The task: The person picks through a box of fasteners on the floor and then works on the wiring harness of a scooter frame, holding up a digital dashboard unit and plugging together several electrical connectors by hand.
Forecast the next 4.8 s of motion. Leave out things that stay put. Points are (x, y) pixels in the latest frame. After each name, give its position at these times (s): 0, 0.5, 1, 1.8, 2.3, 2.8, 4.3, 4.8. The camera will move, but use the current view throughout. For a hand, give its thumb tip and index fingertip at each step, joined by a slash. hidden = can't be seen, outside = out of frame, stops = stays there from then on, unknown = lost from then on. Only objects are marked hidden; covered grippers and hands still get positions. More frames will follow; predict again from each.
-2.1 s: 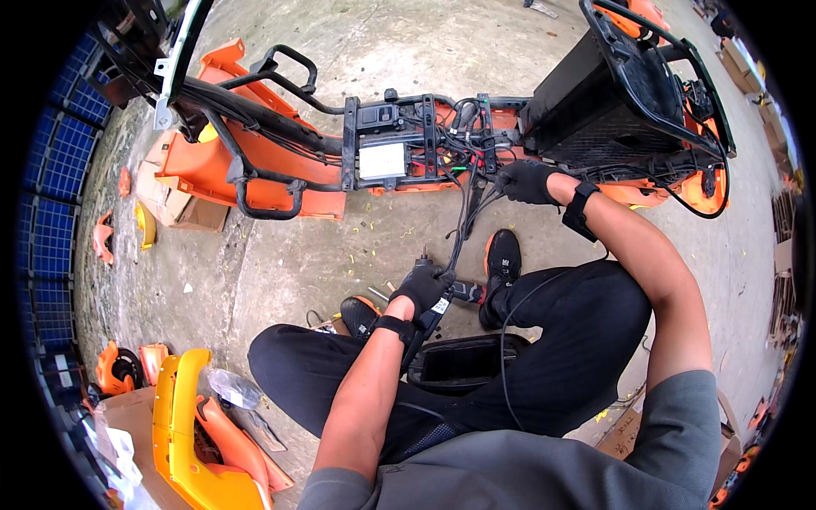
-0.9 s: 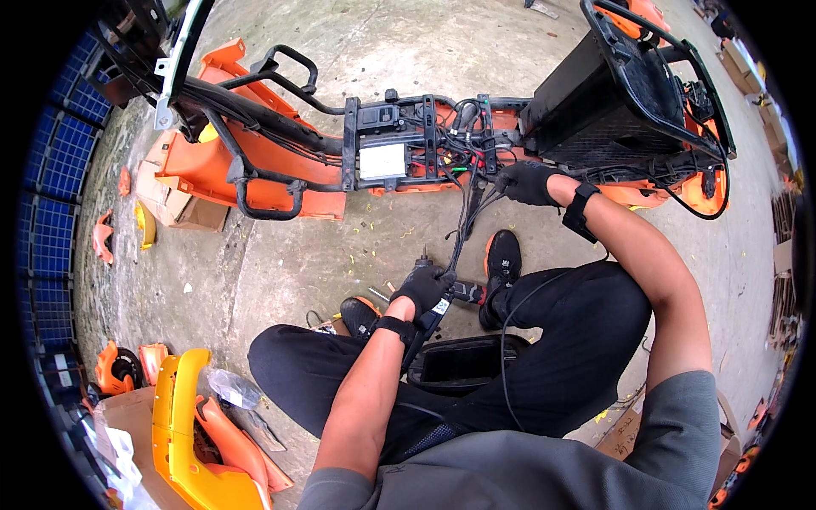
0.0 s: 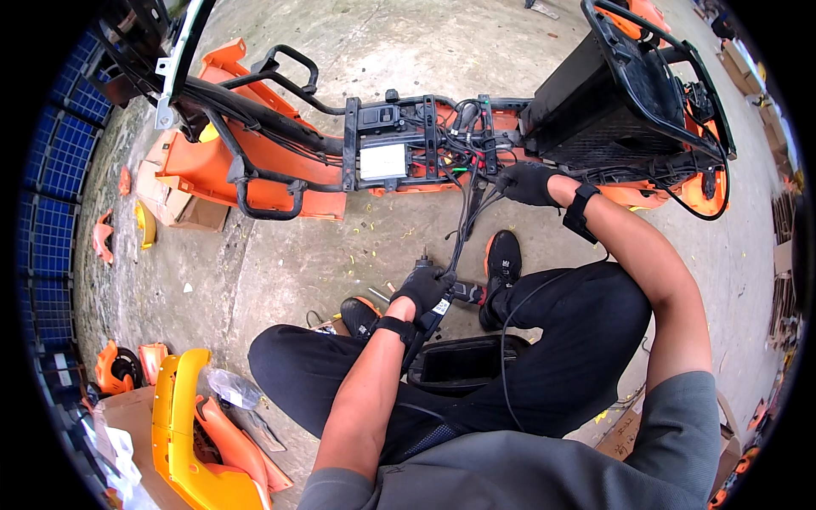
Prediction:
black electronic module with white label and cables: (433, 315) (433, 315) (433, 315) (434, 314) (433, 315) (443, 310) (452, 316) (447, 319)
left hand: (451, 277)/(446, 275) (450, 277)/(447, 275) (452, 277)/(448, 276) (454, 277)/(449, 277) (454, 277)/(450, 279) (463, 267)/(475, 270) (474, 288)/(475, 290) (471, 282)/(472, 288)
right hand: (507, 191)/(505, 188) (508, 192)/(506, 188) (508, 191)/(505, 187) (511, 187)/(508, 182) (509, 176)/(509, 180) (509, 204)/(504, 203) (499, 170)/(500, 175) (501, 171)/(499, 174)

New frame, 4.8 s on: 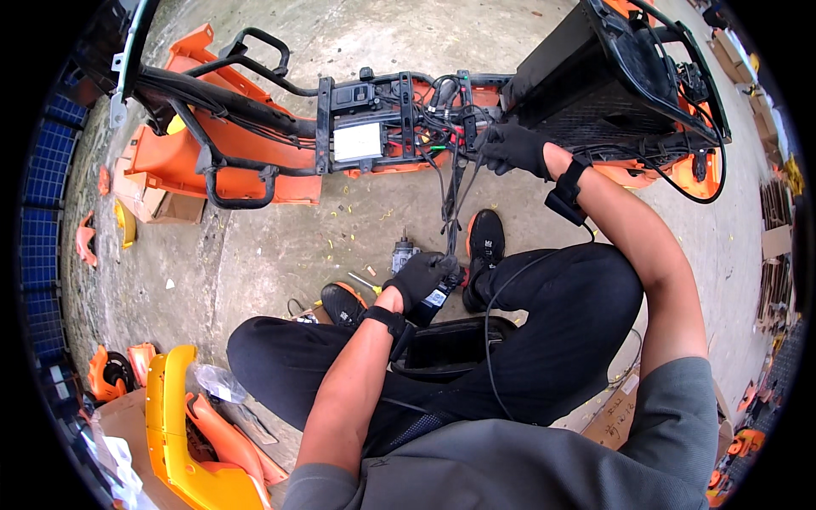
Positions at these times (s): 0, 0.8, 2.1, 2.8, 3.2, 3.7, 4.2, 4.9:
black electronic module with white label and cables: (430, 303) (422, 296) (438, 274) (442, 272) (443, 271) (439, 263) (440, 252) hidden
left hand: (453, 264)/(455, 270) (442, 260)/(439, 267) (448, 249)/(450, 259) (462, 249)/(460, 261) (450, 242)/(454, 249) (444, 236)/(447, 242) (413, 168)/(428, 168) (419, 155)/(444, 157)
right hand: (482, 149)/(480, 152) (489, 135)/(501, 138) (468, 162)/(469, 170) (433, 168)/(435, 178) (429, 170)/(425, 178) (431, 172)/(422, 177) (436, 164)/(425, 182) (438, 163)/(433, 179)

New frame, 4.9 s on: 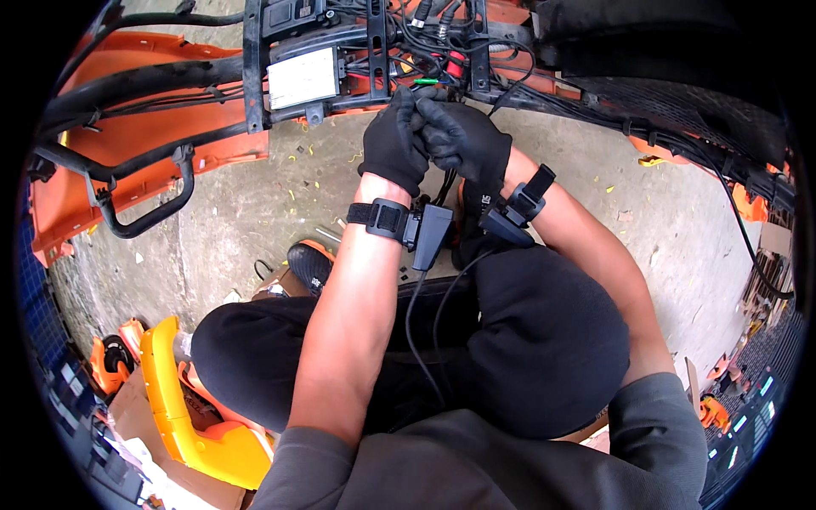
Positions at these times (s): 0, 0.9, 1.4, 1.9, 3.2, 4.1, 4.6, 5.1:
black electronic module with white label and cables: hidden hidden (443, 205) (442, 203) hidden hidden (476, 177) hidden
left hand: (396, 88)/(435, 88) (397, 84)/(418, 93) (399, 102)/(425, 99) (455, 122)/(463, 111) (451, 72)/(466, 73) (440, 72)/(448, 77) (468, 133)/(480, 107) (484, 156)/(491, 157)
right hand: (425, 102)/(416, 126) (405, 113)/(400, 117) (448, 117)/(436, 133) (474, 138)/(460, 151) (451, 114)/(432, 103) (439, 113)/(432, 125) (485, 98)/(470, 116) (530, 91)/(509, 101)

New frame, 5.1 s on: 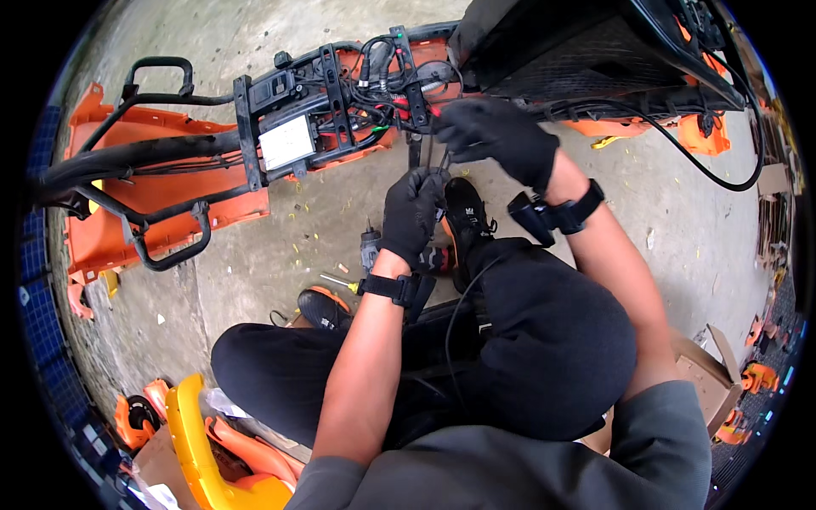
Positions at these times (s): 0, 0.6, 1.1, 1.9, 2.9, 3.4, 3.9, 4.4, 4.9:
black electronic module with white label and cables: hidden hidden hidden (379, 278) (374, 264) (350, 238) (168, 483) (272, 403) (320, 359)
left hand: (439, 176)/(447, 177) (433, 153)/(447, 159) (408, 140)/(422, 147) (349, 172)/(373, 177) (166, 109)/(211, 76) (228, 218)/(270, 182) (157, 469)/(145, 483) (268, 411)/(262, 389) (321, 359)/(319, 347)
right hand: (454, 112)/(443, 125) (434, 105)/(419, 113) (391, 94)/(383, 102) (359, 68)/(354, 82) (354, 234)/(336, 216) (317, 159)/(283, 114) unknown

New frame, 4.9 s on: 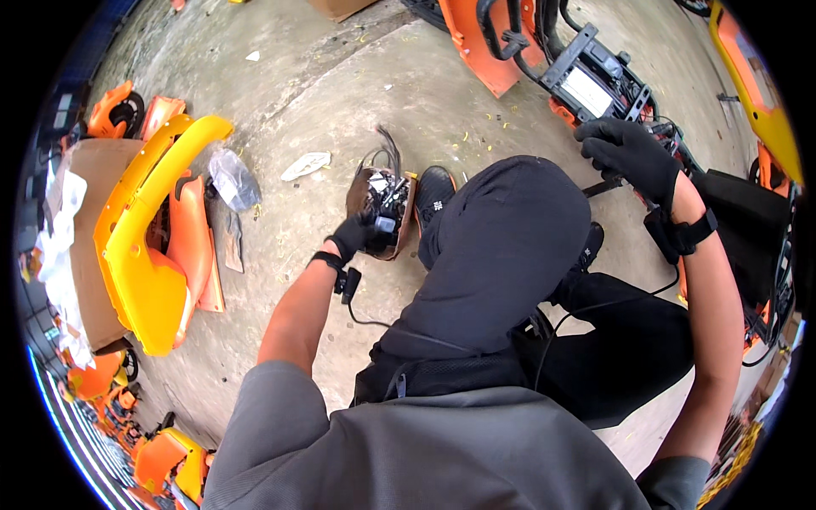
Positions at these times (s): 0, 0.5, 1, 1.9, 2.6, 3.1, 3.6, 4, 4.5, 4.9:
left hand: (384, 227)/(389, 217) (388, 223)/(376, 219) (408, 52)/(412, 45) (643, 129)/(635, 132) (630, 146)/(630, 143) (626, 161)/(626, 151) (630, 157)/(626, 143) (616, 130)/(613, 125) (622, 156)/(630, 145) (624, 154)/(630, 144)
right hand: (590, 144)/(580, 137) (617, 176)/(614, 166) (666, 167)/(666, 163) (667, 144)/(660, 143) (657, 159)/(655, 151) (676, 180)/(675, 176) (641, 174)/(649, 166) (639, 170)/(650, 167) (643, 169)/(651, 166) (647, 167)/(654, 164)

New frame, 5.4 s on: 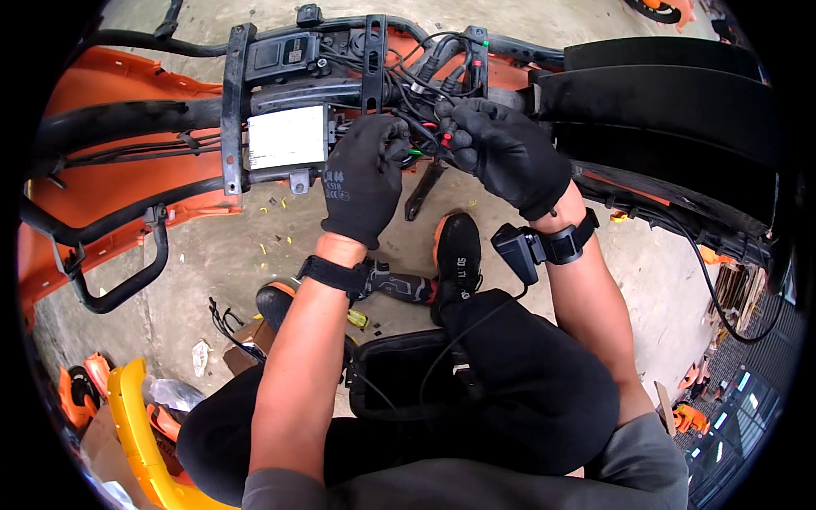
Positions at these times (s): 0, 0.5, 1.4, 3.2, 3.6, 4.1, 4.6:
black cable with blue connector: hidden hidden (482, 173) (477, 226) (527, 203) (449, 256) (449, 231)
black cable with red connector: (390, 143) (388, 145) (396, 137) (369, 127) (380, 127) (368, 121) (346, 127)
left hand: (395, 145)/(397, 127) (399, 147)/(401, 131) (421, 136)/(418, 125) (354, 100)/(379, 80) (363, 114)/(380, 91) (349, 106)/(371, 85) (329, 104)/(354, 82)
right hand: (469, 112)/(443, 105) (465, 116)/(439, 122) (512, 189)/(505, 188) (488, 221)/(480, 212) (550, 194)/(529, 178) (459, 258)/(450, 249) (458, 241)/(449, 227)

